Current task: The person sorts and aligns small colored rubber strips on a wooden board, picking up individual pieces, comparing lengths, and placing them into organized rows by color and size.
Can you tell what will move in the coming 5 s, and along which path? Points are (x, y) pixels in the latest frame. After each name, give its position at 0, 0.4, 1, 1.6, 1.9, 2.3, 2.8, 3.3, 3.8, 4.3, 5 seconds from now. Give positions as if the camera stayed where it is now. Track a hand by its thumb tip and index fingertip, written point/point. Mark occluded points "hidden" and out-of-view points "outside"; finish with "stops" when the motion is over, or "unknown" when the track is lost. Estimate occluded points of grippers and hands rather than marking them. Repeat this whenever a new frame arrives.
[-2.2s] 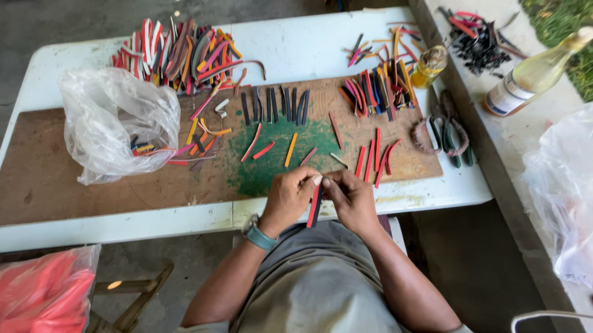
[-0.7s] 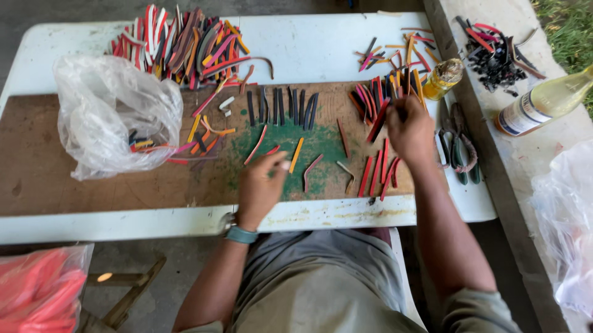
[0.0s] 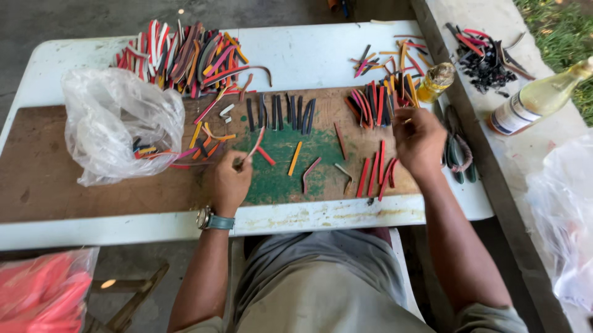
red rubber strip with white side: (256, 146) (264, 184) (286, 181) (309, 173) (270, 172) (265, 177) (272, 180) (270, 185) (309, 189) stops
thin brownish-red rubber strip: (340, 141) (340, 141) (340, 141) (318, 174) (355, 138) (354, 140) (352, 142) stops
black rubber strip: (311, 117) (311, 117) (311, 117) (311, 117) (311, 117) (311, 117) (308, 120) (319, 123) (317, 193) stops
left hand: (252, 156)/(248, 156) (265, 185)/(258, 176) (281, 175)/(275, 171) (309, 183)/(309, 157) (276, 181)/(270, 158) (268, 184)/(264, 166) (264, 178)/(270, 172) (268, 187)/(273, 179) (311, 198)/(314, 181) (314, 202)/(317, 185) (316, 202)/(316, 180)
right hand: (398, 120)/(400, 114) (274, 189)/(270, 177) (346, 153)/(351, 147) (323, 186)/(320, 169) (358, 146)/(358, 142) (334, 122)/(327, 121) (322, 122)/(325, 120) (328, 122)/(330, 117) (325, 197)/(320, 182) (325, 199)/(323, 183) (322, 209)/(322, 188)

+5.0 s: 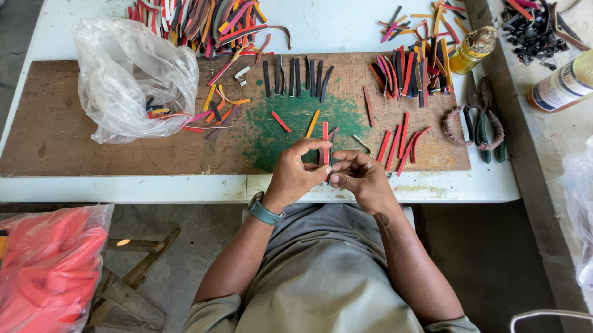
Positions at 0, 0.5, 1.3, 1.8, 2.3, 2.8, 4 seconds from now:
red rubber strip with white side: (326, 151) (330, 154) (328, 151) (329, 151) (319, 137) (310, 132) (321, 148)
black rubber strip: (330, 155) (337, 154) (339, 150) (337, 152) (335, 152) (336, 146) (340, 143)
left hand: (328, 166)/(330, 144) (327, 174)/(334, 144) (325, 174)/(332, 141) (328, 173)/(334, 141) (324, 156)/(317, 125) (328, 154)/(298, 109) (321, 168)/(324, 143)
right hand: (334, 175)/(335, 154) (339, 174)/(335, 156) (338, 174)/(338, 151) (338, 173)/(339, 150) (333, 172)/(335, 150) (334, 161)/(340, 148) (339, 166)/(347, 139)

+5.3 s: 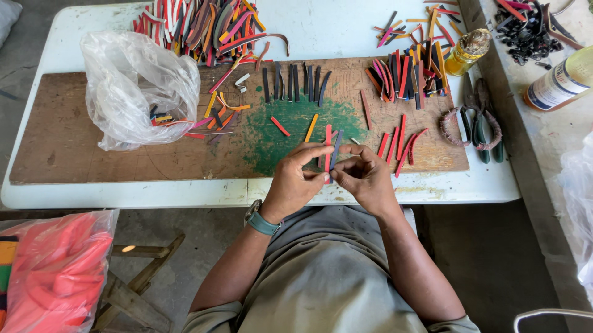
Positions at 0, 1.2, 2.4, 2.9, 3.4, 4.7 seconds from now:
red rubber strip with white side: (328, 154) (332, 157) (339, 166) (340, 166) (339, 168) (328, 164)
black rubber strip: (335, 154) (337, 158) (344, 167) (345, 167) (344, 169) (333, 167)
left hand: (324, 174)/(333, 148) (329, 169)/(334, 152) (341, 153)/(335, 133) (343, 153)/(333, 134) (342, 147)/(344, 143) (326, 159)/(325, 143)
right hand: (335, 175)/(341, 150) (338, 171)/(344, 150) (352, 156)/(354, 144) (352, 154)/(358, 141) (351, 150)/(351, 149) (333, 158)/(333, 155)

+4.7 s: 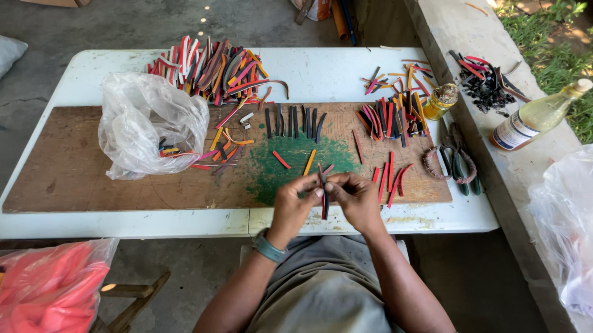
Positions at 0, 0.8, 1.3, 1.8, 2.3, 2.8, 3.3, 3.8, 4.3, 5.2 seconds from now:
red rubber strip with white side: (323, 192) (276, 174) (276, 173) (276, 172) (272, 178) (279, 180) (278, 179) (275, 183) (299, 188) (308, 183)
black rubber strip: (327, 195) hidden hidden (279, 170) (275, 178) (283, 180) (281, 178) (279, 183) (302, 186) (311, 181)
left hand: (322, 187)/(320, 174) (292, 211)/(289, 191) (293, 213)/(291, 200) (292, 213)/(290, 194) (281, 204)/(281, 190) (273, 164)/(258, 137) (276, 166)/(267, 149) (272, 165)/(267, 163) (290, 165)/(287, 163) (290, 155)/(289, 143)
right hand: (328, 187)/(327, 184) (279, 193)/(279, 163) (275, 184)/(276, 161) (282, 198)/(281, 180) (301, 187)/(301, 144) (287, 208)/(283, 169) (292, 225)/(284, 185) (305, 231)/(302, 203) (303, 193)/(294, 194) (318, 193)/(311, 187)

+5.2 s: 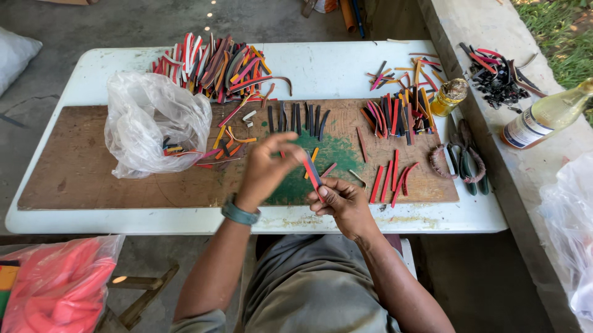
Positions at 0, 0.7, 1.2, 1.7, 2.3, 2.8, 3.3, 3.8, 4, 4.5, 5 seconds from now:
red rubber strip with white side: (313, 178) (367, 135) (406, 114) stops
black rubber strip: (317, 176) (372, 135) (410, 114) stops
black rubber strip: (322, 125) (322, 125) (322, 125) (341, 114) (290, 178) (288, 178) (287, 180) (292, 185) (289, 184) (321, 181) (312, 185)
bent pink rubber strip: (328, 171) (328, 171) (328, 171) (328, 171) (328, 171) (328, 171) (328, 171) (320, 177) (326, 154) (331, 172) (332, 176)
left hand: (295, 151)/(294, 138) (272, 127)/(274, 139) (329, 108)/(326, 110) (335, 114)/(337, 118) (289, 175)/(291, 161) (289, 185)/(291, 169) (287, 187)/(286, 171) (292, 188)/(291, 173) (291, 186)/(290, 172) (322, 192)/(326, 167) (314, 195)/(320, 169)
right hand: (324, 189)/(316, 182) (373, 148)/(373, 144) (420, 115)/(423, 111) (439, 140)/(439, 135) (378, 150)/(374, 143) (330, 168)/(322, 162) (335, 149)/(327, 147) (325, 170)/(321, 164) (332, 161)/(333, 157) (334, 194)/(331, 170) (333, 200)/(332, 170)

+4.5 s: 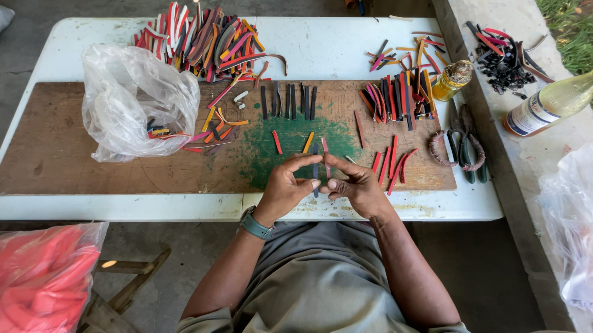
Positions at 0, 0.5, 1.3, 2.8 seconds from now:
bent pink rubber strip: (326, 161) (326, 165) (426, 160) (391, 178)
left hand: (317, 182)/(321, 156) (309, 185)/(315, 157) (323, 171)/(321, 156) (317, 181)/(314, 162)
right hand: (330, 184)/(327, 158) (329, 190)/(328, 159) (416, 183)/(432, 153) (380, 194)/(389, 164)

